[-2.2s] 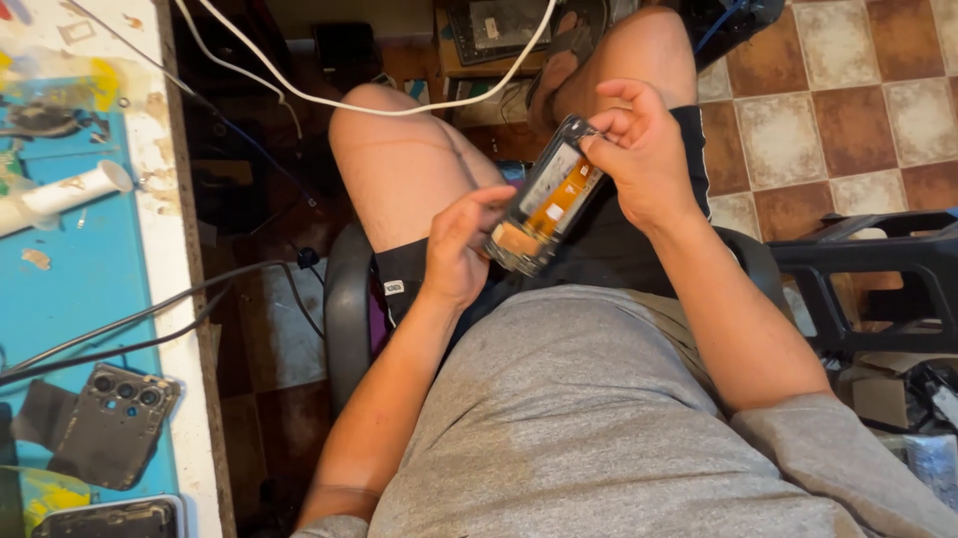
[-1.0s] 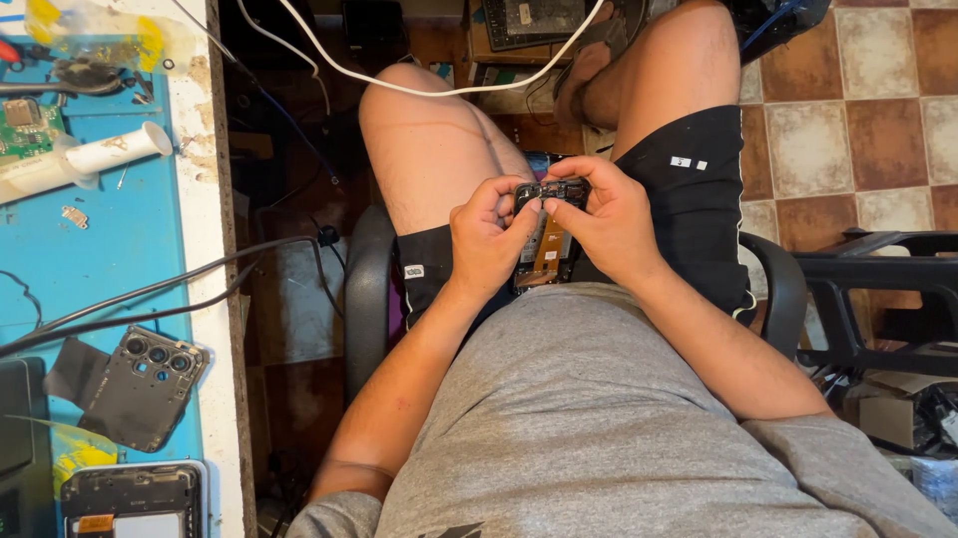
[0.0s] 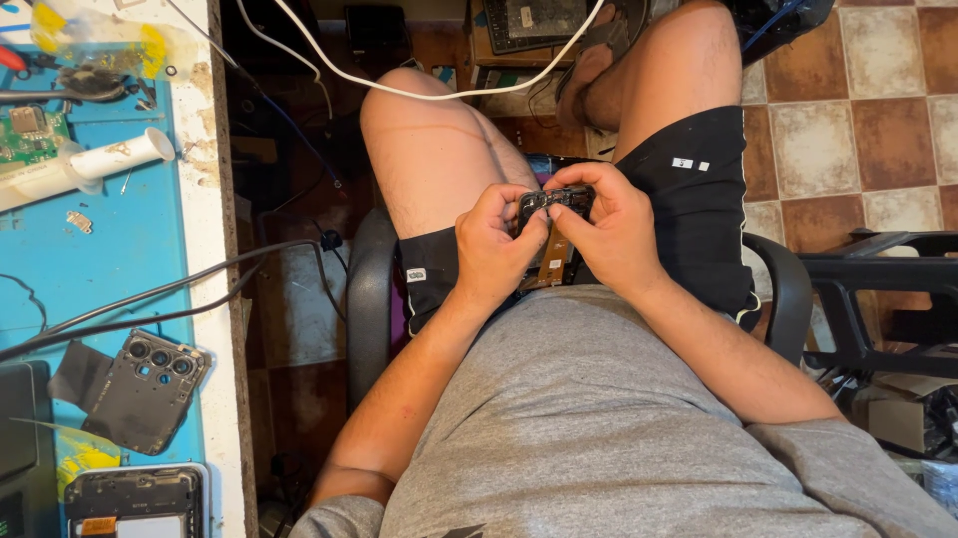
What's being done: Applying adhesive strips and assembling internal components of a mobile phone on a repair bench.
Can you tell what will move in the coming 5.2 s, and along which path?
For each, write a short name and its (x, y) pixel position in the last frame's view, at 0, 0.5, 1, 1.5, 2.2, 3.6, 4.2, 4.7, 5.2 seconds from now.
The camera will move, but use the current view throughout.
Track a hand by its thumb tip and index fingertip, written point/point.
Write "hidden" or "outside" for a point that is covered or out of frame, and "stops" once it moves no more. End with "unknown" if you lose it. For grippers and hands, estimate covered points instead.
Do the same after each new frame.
opened black smartphone with orange flex cable: (552, 233) (556, 231) (558, 231) (556, 236) (558, 236) (573, 233) (575, 176) (494, 202) (473, 192)
left hand: (539, 214)/(532, 201) (541, 218)/(539, 197) (543, 221)/(543, 198) (540, 216)/(537, 200) (544, 213)/(540, 197) (557, 245)/(553, 232) (464, 186)/(522, 161) (540, 260)/(492, 132) (524, 241)/(483, 139)
right hand: (553, 203)/(559, 180) (555, 200)/(563, 209) (562, 200)/(570, 208) (554, 207)/(565, 190) (554, 209)/(554, 177) (585, 198)/(577, 179) (637, 140)/(638, 133) (567, 191)/(559, 190) (542, 267)/(549, 199)

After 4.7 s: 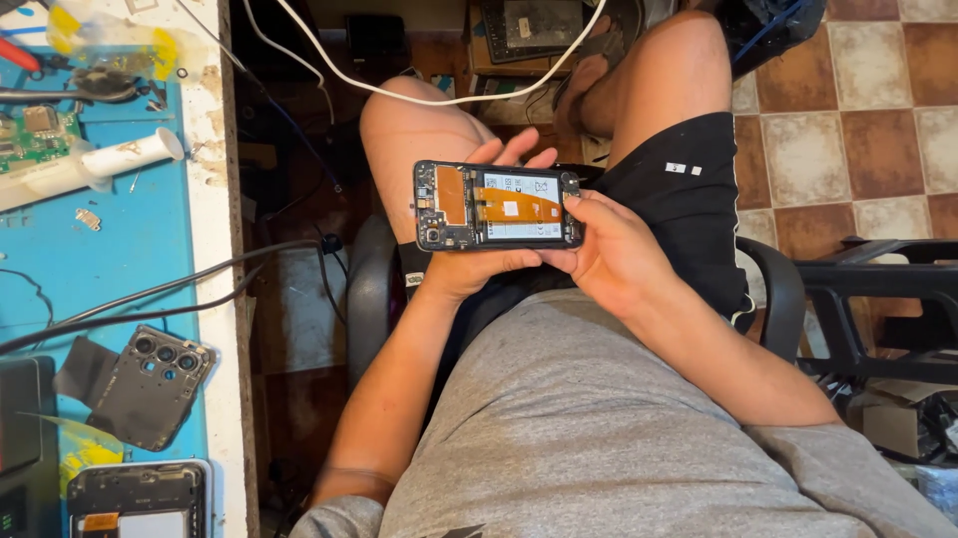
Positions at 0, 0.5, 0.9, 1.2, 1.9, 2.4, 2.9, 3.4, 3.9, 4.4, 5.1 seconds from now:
opened black smartphone with orange flex cable: (497, 206) (476, 196) (475, 194) (473, 197) (503, 222) (540, 205) (539, 219) (550, 219) stops
left hand: (543, 263)/(495, 137) (527, 244)/(486, 144) (530, 235)/(481, 150) (529, 243)/(482, 151) (517, 276)/(538, 156) (543, 193)/(538, 161) (545, 209)/(529, 186) (537, 196)/(540, 178) (547, 208)/(544, 186) (547, 207)/(546, 187) (530, 204)/(539, 214)
right hand: (568, 196)/(560, 194) (544, 270)/(551, 203) (525, 255)/(542, 205) (526, 264)/(539, 208) (530, 249)/(526, 229) (586, 173)/(580, 175) (577, 200)/(547, 205) (550, 220)/(573, 147) (551, 200)/(554, 166) (547, 198)/(553, 176) (548, 204)/(554, 179)

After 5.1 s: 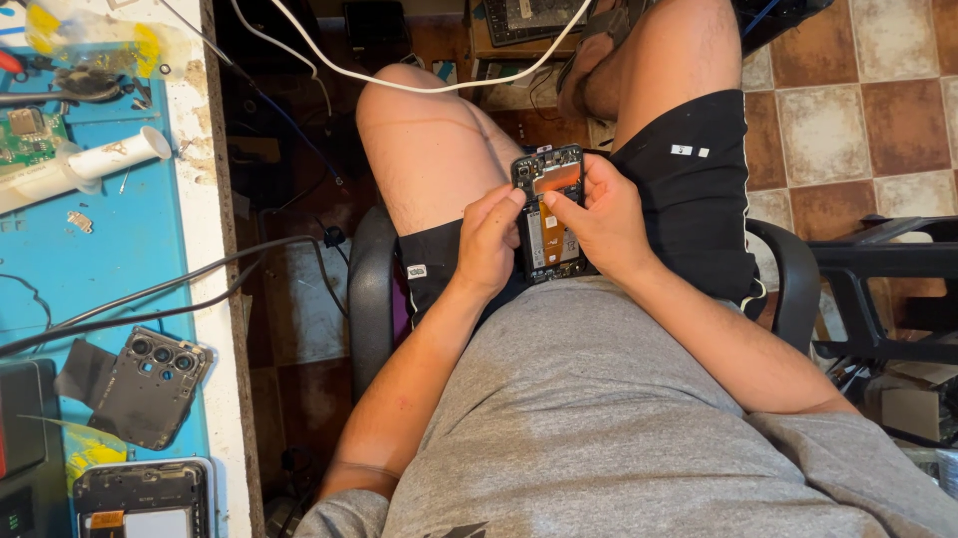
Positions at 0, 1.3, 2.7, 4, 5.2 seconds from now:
left hand: (525, 194)/(534, 204) (543, 209)/(544, 213) (541, 199)/(543, 199) (548, 206)/(540, 200) (550, 209)/(549, 210)
right hand: (545, 194)/(550, 168) (548, 209)/(556, 172) (549, 191)/(553, 193) (552, 207)/(551, 187) (553, 206)/(561, 170)

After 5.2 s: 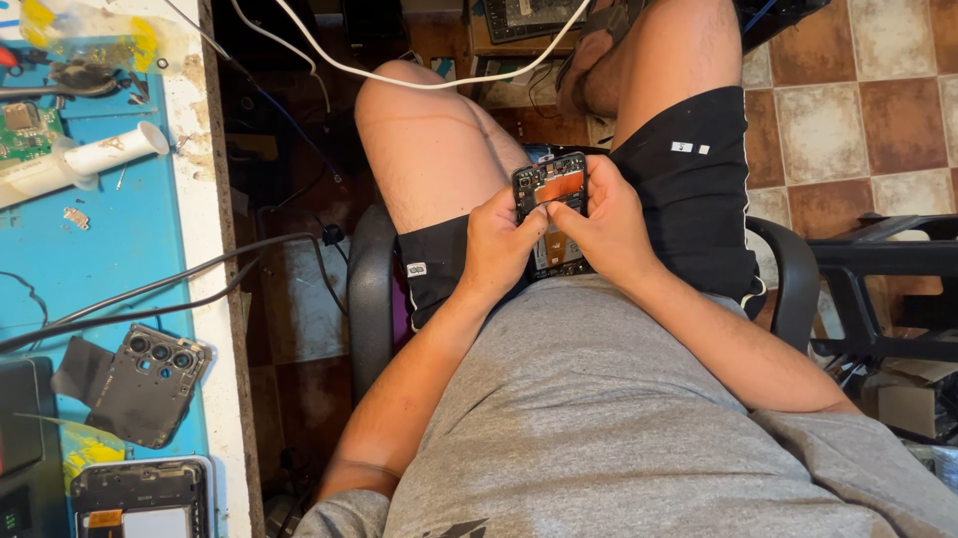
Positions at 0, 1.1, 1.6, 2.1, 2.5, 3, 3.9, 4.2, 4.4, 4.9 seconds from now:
opened black smartphone with orange flex cable: (554, 215) (551, 210) (543, 214) (543, 213) (545, 214) (541, 209) (530, 184) (530, 189) stops
left hand: (549, 208)/(548, 209) (554, 191)/(553, 180) (553, 195)/(540, 189) (554, 195)/(540, 189) (558, 198)/(543, 190) (551, 205)/(534, 178) (535, 207)/(492, 119) (523, 207)/(492, 126) stops
right hand: (552, 205)/(560, 169) (584, 176)/(566, 154) (566, 191)/(555, 157) (554, 187)/(547, 155) (561, 191)/(552, 162) (560, 180)/(553, 149) (544, 241)/(518, 169) (543, 243)/(517, 174) (541, 244)/(514, 175) (537, 243)/(509, 174)

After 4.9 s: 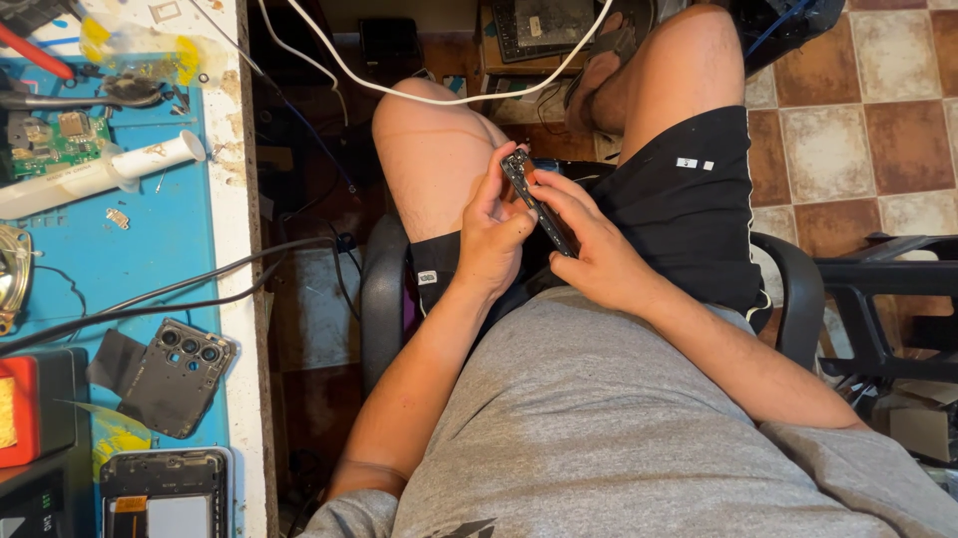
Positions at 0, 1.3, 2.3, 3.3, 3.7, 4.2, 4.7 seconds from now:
left hand: (531, 218)/(507, 141) (527, 220)/(501, 148) (536, 205)/(507, 147) (535, 204)/(512, 142) (540, 206)/(522, 144) (544, 207)/(516, 145) (532, 195)/(504, 138)

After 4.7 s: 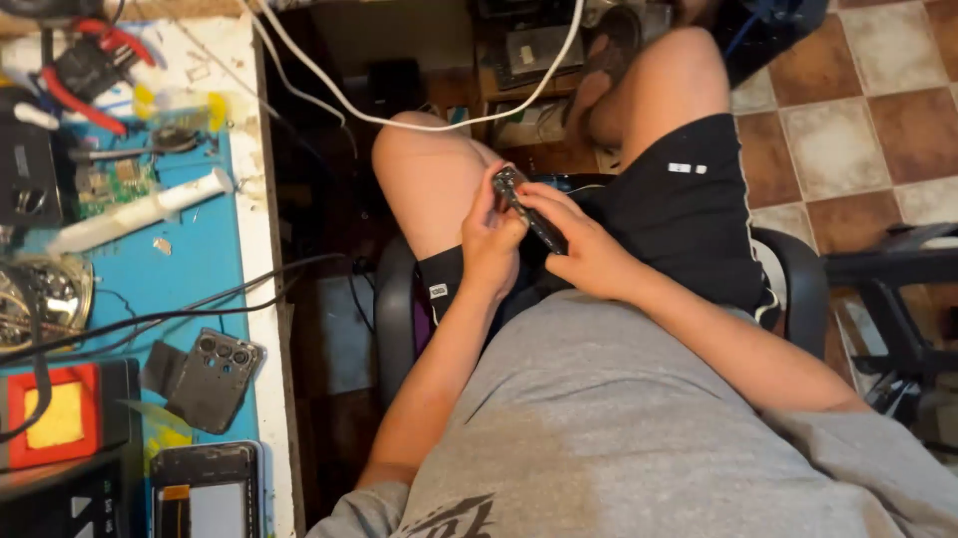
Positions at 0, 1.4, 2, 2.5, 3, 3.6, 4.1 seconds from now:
opened black smartphone with orange flex cable: (528, 211) (556, 223) (580, 204) (562, 200) (542, 198) (532, 221) (530, 237)
left hand: (525, 211)/(494, 161) (552, 210)/(515, 155) (538, 198)/(486, 141) (591, 229)/(575, 198) (559, 226)/(560, 220) (528, 240)/(533, 223) (513, 230)/(503, 221)
right hand: (555, 256)/(519, 200) (570, 266)/(548, 192) (604, 246)/(580, 161) (579, 251)/(557, 181) (558, 250)/(535, 193) (557, 235)/(557, 173) (413, 206)/(393, 190)

